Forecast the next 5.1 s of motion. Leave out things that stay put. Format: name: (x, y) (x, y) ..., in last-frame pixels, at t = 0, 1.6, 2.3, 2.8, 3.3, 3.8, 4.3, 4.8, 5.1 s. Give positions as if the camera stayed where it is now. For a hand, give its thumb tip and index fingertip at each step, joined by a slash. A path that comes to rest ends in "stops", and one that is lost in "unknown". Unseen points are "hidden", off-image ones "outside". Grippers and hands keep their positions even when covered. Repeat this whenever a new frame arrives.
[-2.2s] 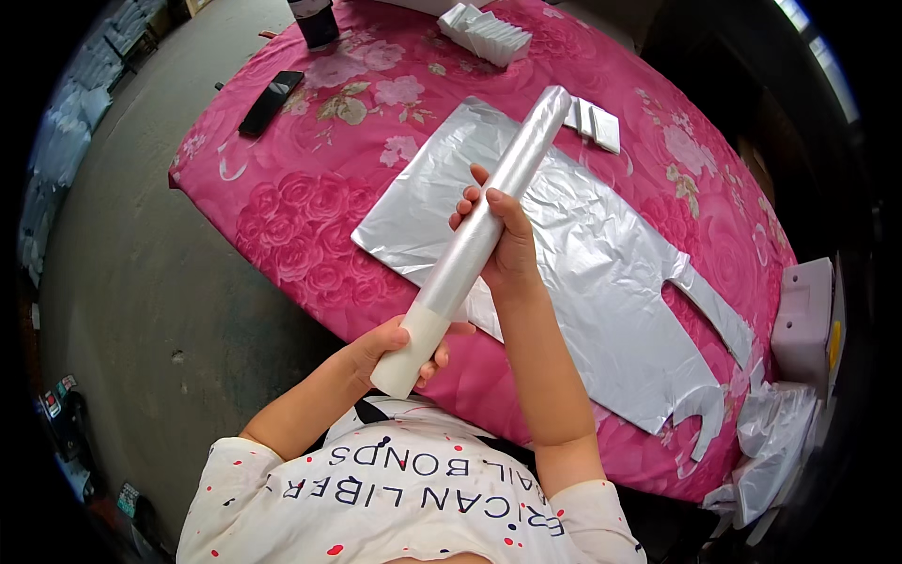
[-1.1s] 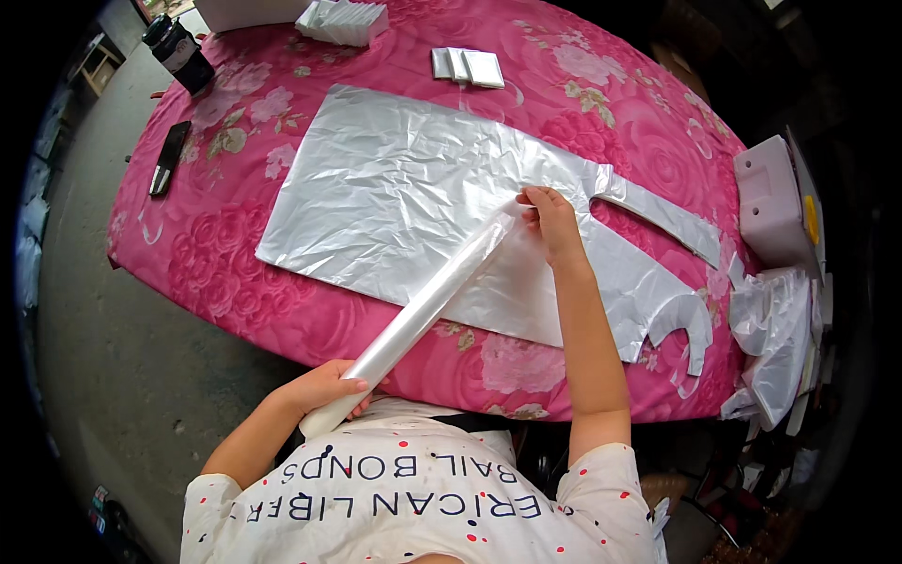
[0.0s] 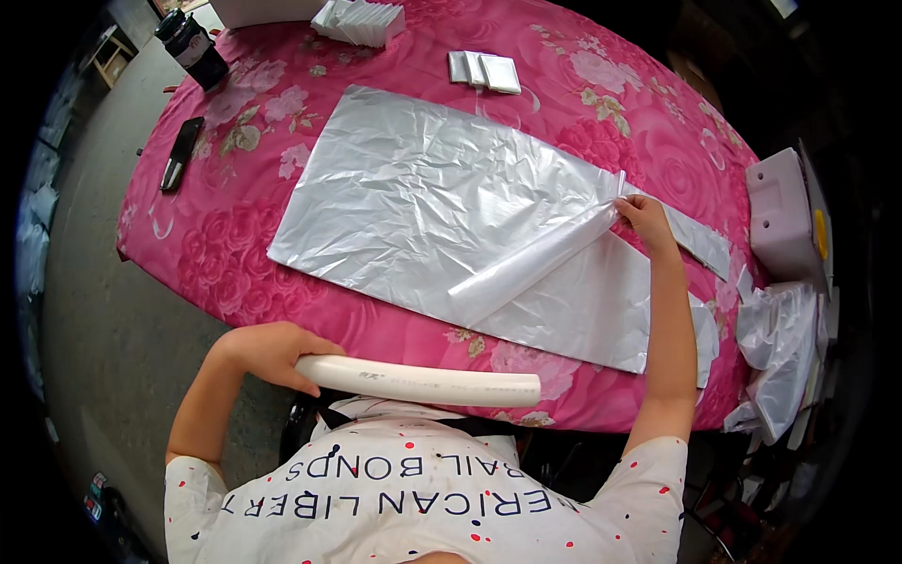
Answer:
white plastic tube: (409, 384) (578, 255) (535, 188) stops
thin translucent plastic apron: (533, 262) (497, 273) (486, 281) (480, 298) (485, 311) (481, 309) (495, 258) (494, 256) (492, 263)
left hand: (316, 399)/(346, 358) (464, 388)/(502, 336) (459, 409)/(496, 366) (439, 393)/(458, 385) (443, 377)/(479, 309) (454, 325)/(477, 303) (478, 309)/(481, 253) (480, 323)/(486, 269) (465, 295)/(486, 264)
right hand: (616, 201)/(613, 206) (600, 307)/(610, 269) (562, 217)/(560, 179) (507, 328)/(485, 294) (492, 323)/(482, 298) (502, 326)/(490, 309) (500, 270)/(504, 283) (503, 289)/(500, 257) (517, 280)/(498, 257)

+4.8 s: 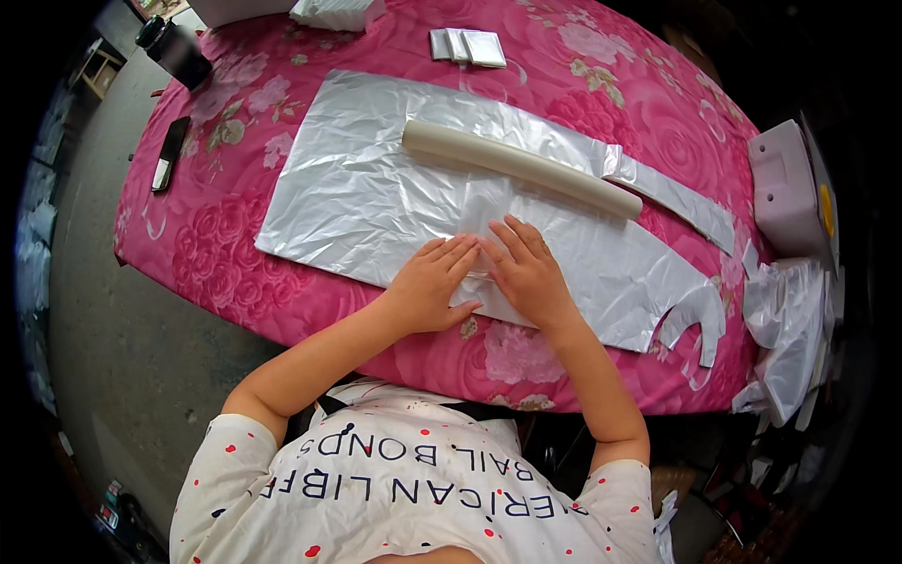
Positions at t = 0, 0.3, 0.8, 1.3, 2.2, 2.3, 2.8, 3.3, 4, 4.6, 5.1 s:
white plastic tube: (524, 166) (524, 166) (524, 166) (524, 166) (524, 166) (524, 166) (524, 166) (524, 166) (524, 166) (524, 166) (560, 202)
thin translucent plastic apron: (485, 234) (484, 242) (474, 288) (476, 258) (482, 250) (483, 252) (470, 249) (336, 338) (401, 216) (504, 59) (500, 53)
left hand: (473, 304)/(478, 248) (458, 276)/(477, 243) (450, 316)/(475, 290) (443, 284)/(449, 251) (496, 293)/(480, 218) (497, 293)/(480, 218) (403, 302)/(400, 270) (348, 369)/(358, 369) (345, 327)/(342, 292) (355, 329)/(353, 296) (405, 335)/(411, 300)
right hand: (497, 269)/(491, 235) (511, 259)/(489, 235) (495, 292)/(484, 282) (494, 271)/(493, 272) (488, 260)/(498, 272) (485, 269)/(500, 269) (475, 253)/(490, 215) (323, 383)/(320, 326) (421, 223)/(417, 216) (518, 65)/(533, 62) (579, 262)/(605, 235)

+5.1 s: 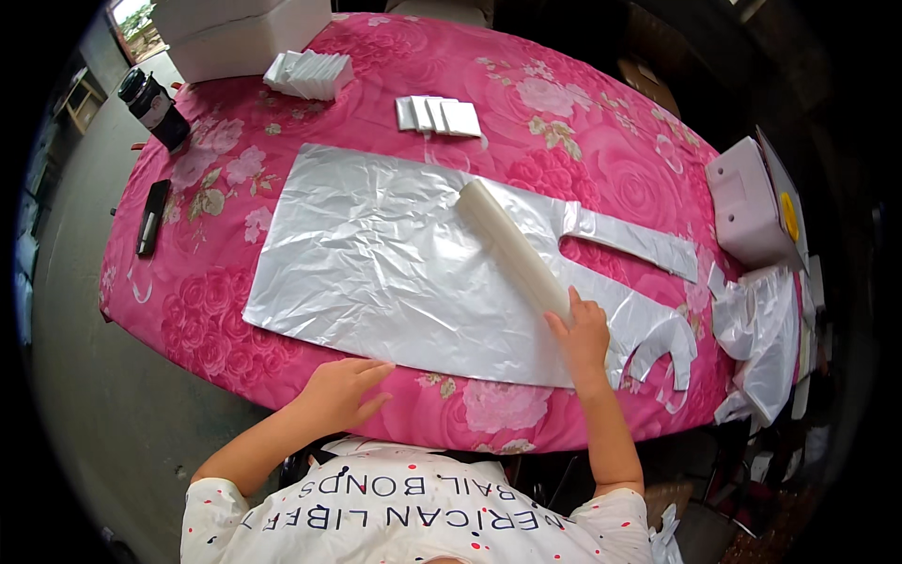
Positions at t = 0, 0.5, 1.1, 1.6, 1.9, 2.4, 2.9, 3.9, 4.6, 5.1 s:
white plastic tube: (524, 264) (503, 319) (533, 328) (534, 325) (541, 327) (533, 328) (530, 323) (541, 327) stops
thin translucent plastic apron: (444, 268) (444, 268) (444, 268) (483, 272) (500, 278) (452, 277) (424, 265) (461, 270) (479, 267) (448, 259)
left hand: (391, 398)/(393, 366) (495, 349)/(486, 284) (524, 351)/(531, 295) (527, 351)/(531, 295) (537, 344)/(545, 295) (442, 295)/(442, 296) (315, 261)/(316, 241) (511, 337)/(518, 291) (510, 338)/(518, 293) (517, 335)/(525, 292)
right hand: (547, 315)/(570, 287) (556, 335)/(585, 311) (613, 333)/(632, 311) (673, 351)/(679, 345) (663, 343)/(664, 340) (501, 411)/(518, 387) (506, 422)/(523, 413) (532, 306)/(542, 323) (684, 225)/(684, 211) (374, 218)/(376, 205)

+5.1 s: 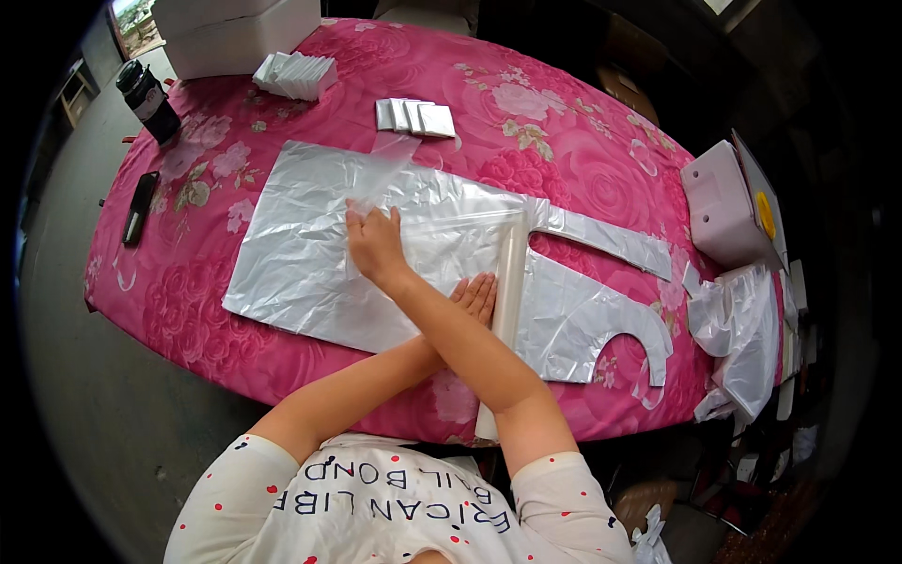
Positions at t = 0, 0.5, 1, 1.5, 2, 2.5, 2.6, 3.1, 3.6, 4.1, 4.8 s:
white plastic tube: (506, 313) (506, 313) (506, 312) (436, 290) (319, 279) (271, 268) (279, 269) (326, 279) (377, 280) (382, 286) (348, 359)
thin translucent plastic apron: (420, 254) (407, 251) (405, 248) (393, 261) (322, 250) (284, 230) (292, 230) (345, 237) (394, 230) (398, 247) (367, 329)
left hand: (487, 328)/(494, 286) (479, 318)/(498, 279) (488, 200)/(501, 219) (385, 189)/(396, 194) (265, 334)/(259, 310) (289, 361)/(252, 332) (289, 364)/(254, 332) (289, 385)/(335, 370) (375, 388)/(375, 367) (367, 366)/(374, 355) (325, 420)/(329, 415)
right hand: (349, 212)/(352, 201) (360, 314)/(347, 291) (518, 326)/(517, 306) (361, 371)/(352, 343) (346, 301)/(337, 256) (245, 279)/(251, 238) (251, 279)/(258, 238) (318, 231)/(329, 222) (365, 244)/(373, 224) (353, 279)/(369, 268) (437, 234)/(433, 240)

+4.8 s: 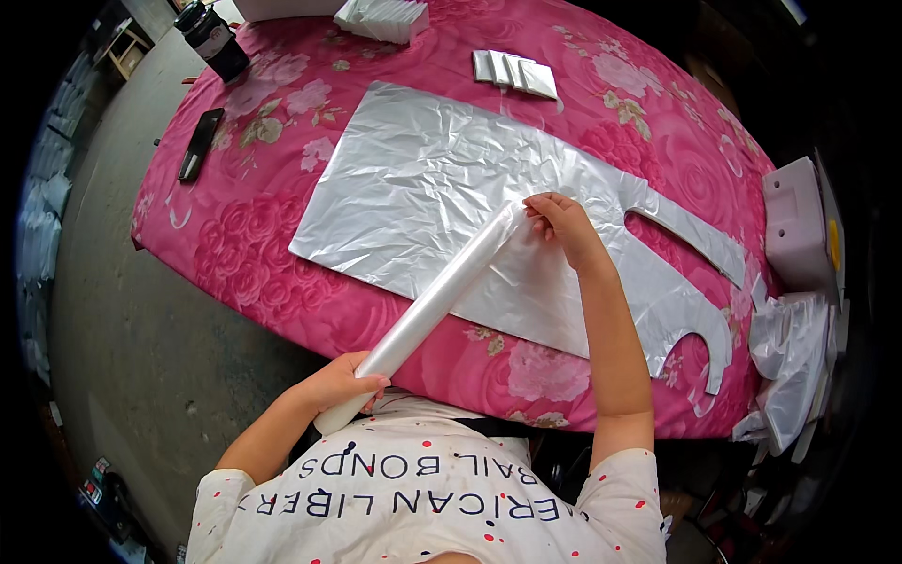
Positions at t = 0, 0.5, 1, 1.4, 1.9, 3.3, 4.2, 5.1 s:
white plastic tube: (420, 317) (421, 323) (388, 363) (499, 264) (521, 181) stops
thin translucent plastic apron: (445, 288) (448, 294) (549, 236) (511, 244) (514, 220) (486, 276) (494, 260) (498, 247)
left hand: (386, 380)/(390, 374) (387, 389)/(389, 375) (332, 409)/(338, 387) (467, 299)/(487, 259) (479, 365)/(499, 302) (443, 377)/(458, 361) (471, 281)/(472, 253) (469, 275)/(488, 242)
right hand: (534, 197)/(527, 202) (518, 222)/(520, 226) (624, 180)/(621, 183) (559, 178)/(559, 183) (564, 192)/(583, 170) (507, 315)/(484, 292) (512, 280)/(508, 278) (519, 265)/(504, 238)

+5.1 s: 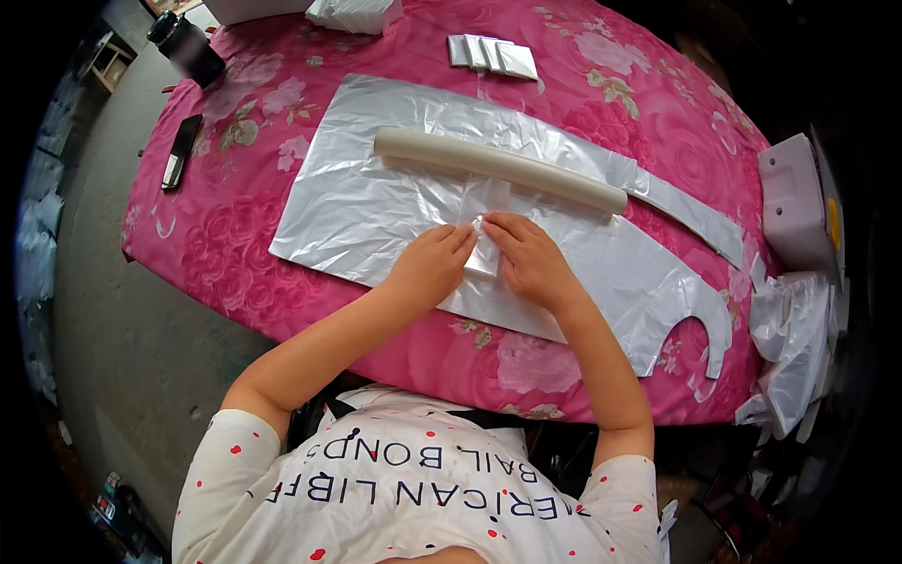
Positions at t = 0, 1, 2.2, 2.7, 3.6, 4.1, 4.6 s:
white plastic tube: (503, 165) (503, 165) (503, 165) (503, 165) (503, 165) (499, 166) (549, 235)
thin translucent plastic apron: (483, 237) (463, 247) (466, 247) (393, 281) (535, 56) (532, 67) (532, 67)
left hand: (455, 267)/(473, 232) (448, 261)/(423, 218) (490, 284)/(455, 212) (349, 377)/(363, 382) (381, 338)/(384, 322) (395, 319)/(401, 301) (538, 309)/(545, 235)
right hand: (506, 254)/(489, 227) (481, 251)/(490, 262) (497, 279)/(515, 273) (357, 314)/(380, 251) (543, 53)/(545, 54) (532, 167)/(540, 145) (577, 305)/(601, 278)

